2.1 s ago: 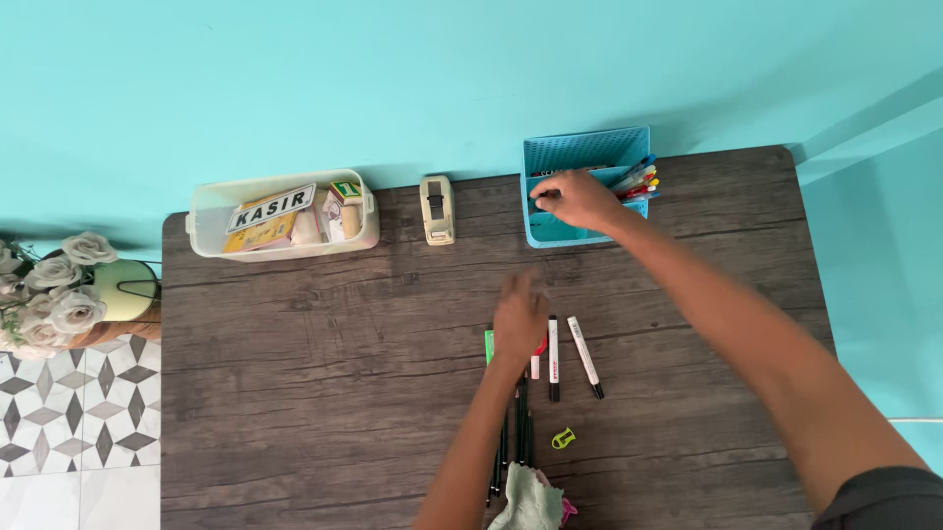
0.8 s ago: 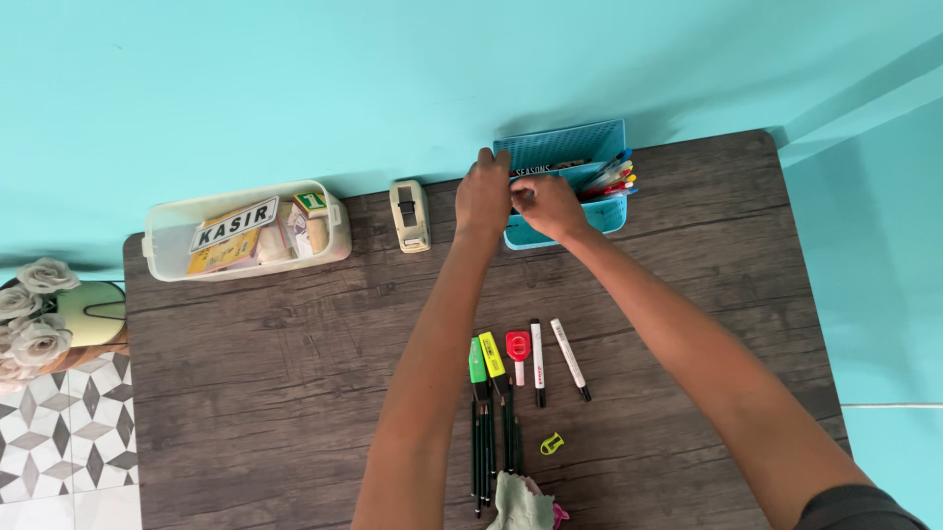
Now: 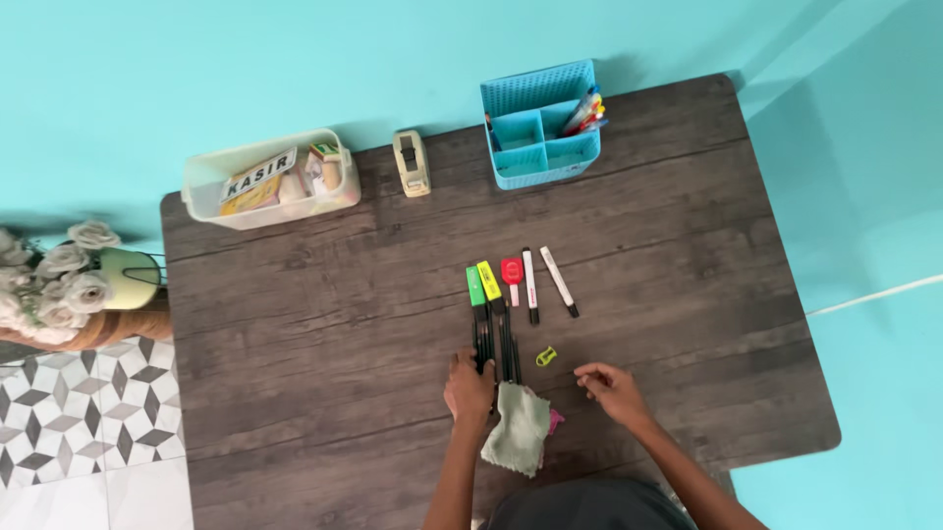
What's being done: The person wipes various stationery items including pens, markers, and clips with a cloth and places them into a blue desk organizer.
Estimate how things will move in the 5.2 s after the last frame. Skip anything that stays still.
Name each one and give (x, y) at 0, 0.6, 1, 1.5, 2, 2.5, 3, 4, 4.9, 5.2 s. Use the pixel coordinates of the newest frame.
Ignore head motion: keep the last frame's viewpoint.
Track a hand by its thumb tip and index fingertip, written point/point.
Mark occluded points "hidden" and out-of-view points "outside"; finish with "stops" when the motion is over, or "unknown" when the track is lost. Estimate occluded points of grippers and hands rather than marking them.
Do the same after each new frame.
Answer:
pale green cloth: (519, 428) (519, 428) (519, 428) (519, 428) (519, 428) (519, 428) (519, 428) (530, 409) (497, 392) (507, 399)
dark green pencil: hidden (473, 370) (473, 370) (473, 370) (476, 371) (467, 375) (534, 397) (517, 410) (502, 423) (497, 421)
left hand: (491, 365)/(474, 355) (476, 390)/(466, 389) (482, 404)/(466, 393) (479, 401)/(467, 399) (480, 405)/(471, 405) (481, 407)/(470, 389) (511, 427)/(489, 411) (525, 426)/(534, 407) (477, 406)/(494, 391) (492, 413)/(509, 404)
right hand: (587, 379)/(579, 375) (585, 429)/(578, 420) (560, 445)/(554, 430) (550, 432)/(556, 396) (535, 427)/(549, 408) (548, 431)/(547, 418) (560, 435)/(553, 425) (546, 444)/(540, 423) (560, 460)/(547, 444) (541, 462)/(534, 446)

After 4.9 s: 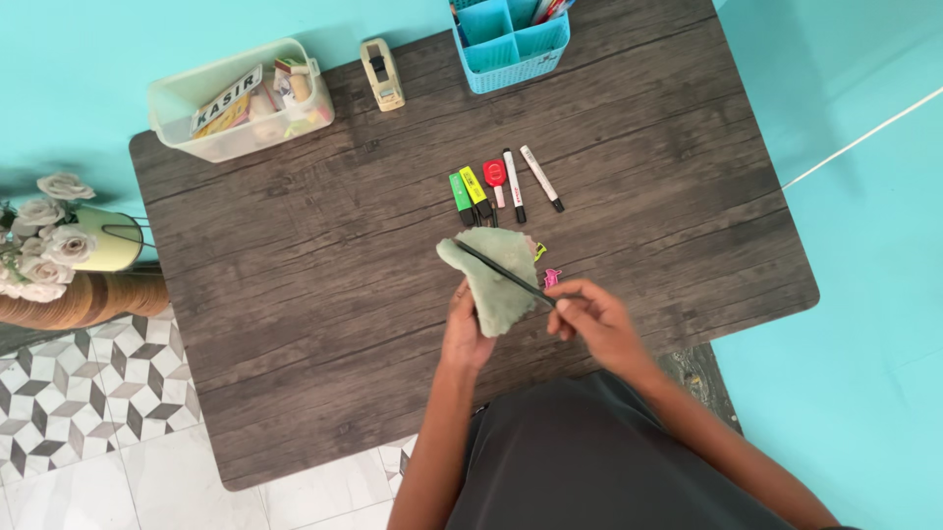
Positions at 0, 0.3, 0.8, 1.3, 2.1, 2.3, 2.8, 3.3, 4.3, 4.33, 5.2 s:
pale green cloth: (495, 275) (505, 276) (550, 332) (529, 298) (457, 269) (498, 274) (548, 334) (555, 339) (525, 288) (522, 290) (557, 315)
dark green pencil: (504, 272) (499, 271) (565, 290) (542, 281) (507, 267) (499, 290) (556, 297) (577, 298) (504, 264) (502, 266) (605, 253)
left hand: (477, 280)/(492, 265) (493, 280)/(508, 271) (535, 323)/(554, 324) (515, 302)/(535, 291) (435, 276)/(458, 257) (474, 274)/(496, 261) (539, 321)/(554, 329) (549, 332)/(557, 340) (514, 290)/(528, 280) (510, 289)/(524, 278) (536, 312)/(545, 312)
right hand: (563, 305)/(548, 295) (544, 310)/(537, 298) (580, 276)/(574, 273) (581, 272)/(575, 262) (556, 302)/(557, 288) (526, 329)/(531, 316) (559, 298)/(550, 283) (592, 277)/(595, 276) (535, 302)/(539, 298) (533, 306)/(538, 302) (651, 269)/(653, 266)

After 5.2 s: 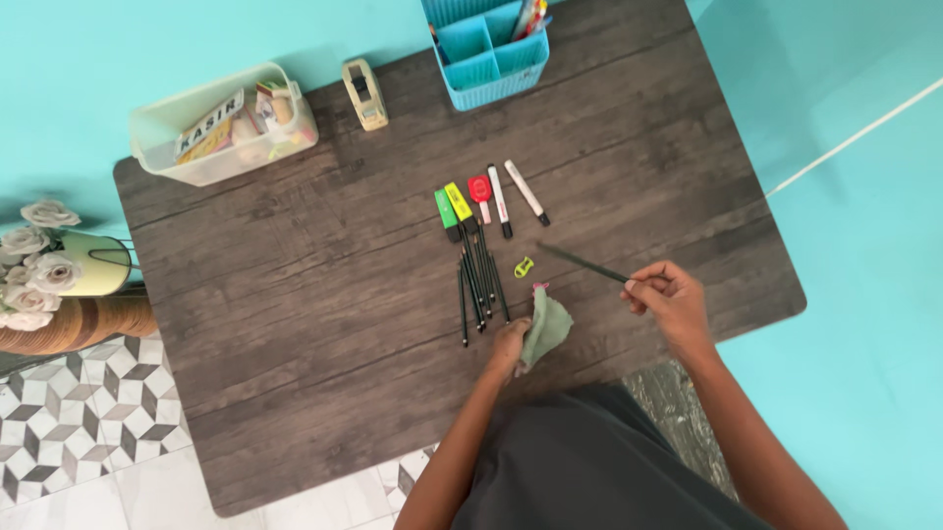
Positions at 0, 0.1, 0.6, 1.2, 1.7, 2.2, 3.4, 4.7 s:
pale green cloth: (545, 327) (541, 326) (537, 322) (537, 322) (537, 322) (537, 322) (537, 322) (562, 304)
dark green pencil: (588, 266) (580, 265) (517, 73) (449, 30) (444, 43) (444, 43) (444, 43) hidden
dark green pencil: (463, 303) (463, 303) (463, 303) (463, 303) (463, 303) (472, 295) (522, 333) (538, 288)
left hand: (525, 325)/(535, 324) (519, 310)/(514, 300) (481, 159)/(466, 145) (471, 91)/(449, 64) (471, 103)/(449, 76) (475, 284)/(462, 280) (508, 310)/(511, 311) (559, 310)/(564, 295)
right hand: (632, 282)/(634, 279) (628, 266)/(627, 261) (535, 53)/(537, 39) (446, 24)/(444, 19) (448, 26)/(436, 10) (570, 220)/(563, 218) (540, 346)/(534, 335) (584, 322)/(574, 308)

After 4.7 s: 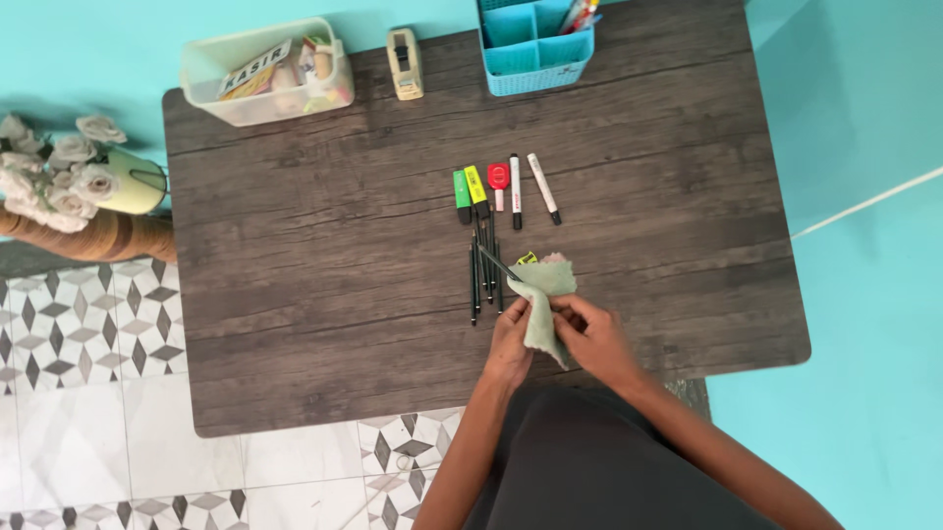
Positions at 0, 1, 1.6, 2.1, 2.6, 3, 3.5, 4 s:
pale green cloth: (544, 299) (548, 279) (502, 262) (546, 278) (515, 270) (550, 288) (510, 278) (528, 277)
dark green pencil: (510, 274) (524, 251) (543, 292) (525, 244) (537, 290) (541, 255) (534, 282) (514, 286)
left hand: (537, 303)/(547, 290) (545, 285)/(556, 271) (492, 259)/(501, 245) (537, 275)/(550, 267) (491, 250)/(479, 220) (533, 268)/(517, 237) (486, 258)/(463, 219) (505, 268)/(520, 243)
right hand: (552, 318)/(547, 303) (571, 285)/(563, 285) (580, 313)/(573, 311) (559, 296)/(560, 286) (565, 329)/(566, 326) (567, 292)/(570, 290) (585, 308)/(588, 307) (527, 309)/(534, 309)

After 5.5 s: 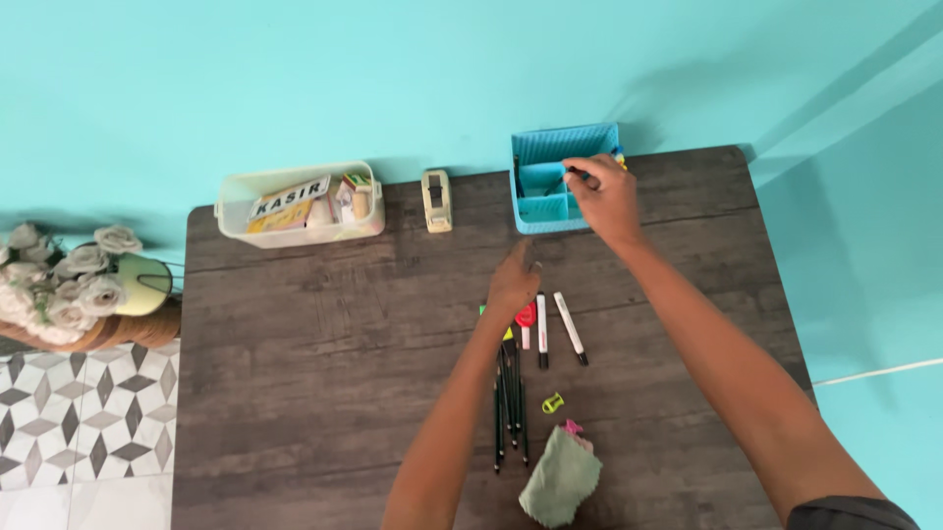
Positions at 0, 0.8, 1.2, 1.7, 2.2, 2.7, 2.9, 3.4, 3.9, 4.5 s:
dark green pencil: (560, 181) (512, 172) (512, 172) (512, 172) (512, 172) hidden hidden hidden hidden hidden
dark green pencil: hidden hidden (500, 411) (495, 400) (490, 399) (559, 432) (591, 431) (595, 427) (596, 428) (581, 440)
dark green pencil: (497, 427) (497, 427) (497, 427) (497, 427) (497, 427) (497, 427) (427, 458) (488, 424) (508, 445) (508, 445)
left hand: (535, 265)/(526, 236) (522, 230)/(517, 209) (501, 354)/(489, 354) (499, 427)/(490, 431) (493, 430)/(483, 428) (557, 459)/(553, 452) (471, 467)/(446, 450) (491, 412)/(480, 408) (535, 465)/(515, 452) (555, 479)/(553, 443)
right hand: (565, 175)/(566, 160) (519, 172)/(519, 158) (581, 284)/(576, 280) (615, 431)/(606, 423) (609, 454)/(599, 444) (573, 475)/(565, 466) (594, 465)/(585, 458) (599, 466)/(589, 458) (599, 464)/(590, 455) (596, 481)/(590, 461)

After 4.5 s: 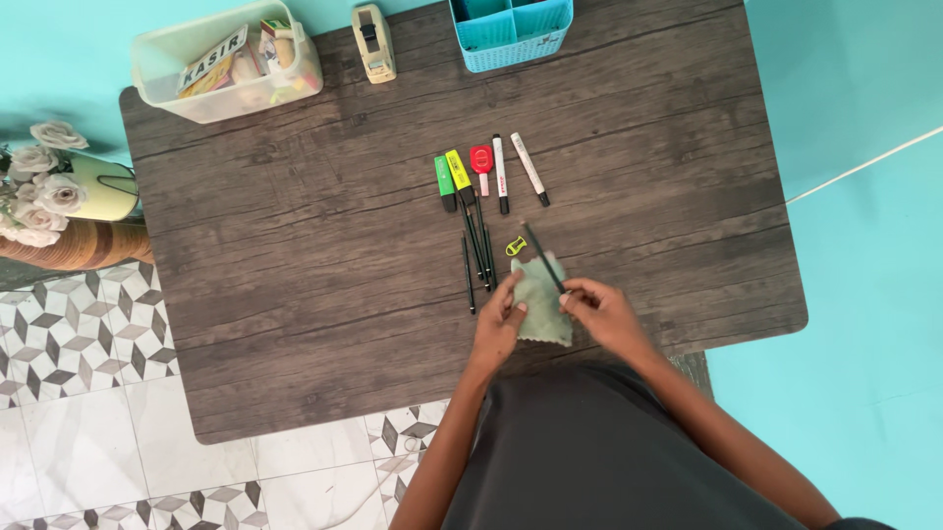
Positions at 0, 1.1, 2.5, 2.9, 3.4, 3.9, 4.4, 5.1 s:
pale green cloth: (541, 300) (511, 256) (517, 257) (493, 266) (522, 268) (521, 274) (545, 321) (530, 292)
dark green pencil: (547, 264) (534, 300) (533, 289) (549, 256) (502, 258) (518, 335) (536, 357) (553, 232)
left hand: (525, 305)/(523, 274) (471, 252)/(503, 232) (493, 248)/(519, 229) (467, 254)/(454, 227) (498, 268)/(514, 245) (494, 255)/(502, 231) (527, 284)/(541, 261) (501, 274)/(513, 248)
right hand: (563, 299)/(558, 286) (566, 332)/(554, 308) (542, 307)/(540, 288) (588, 295)/(576, 284) (538, 290)/(540, 286) (581, 280)/(580, 260) (545, 307)/(544, 280) (601, 254)/(603, 237)

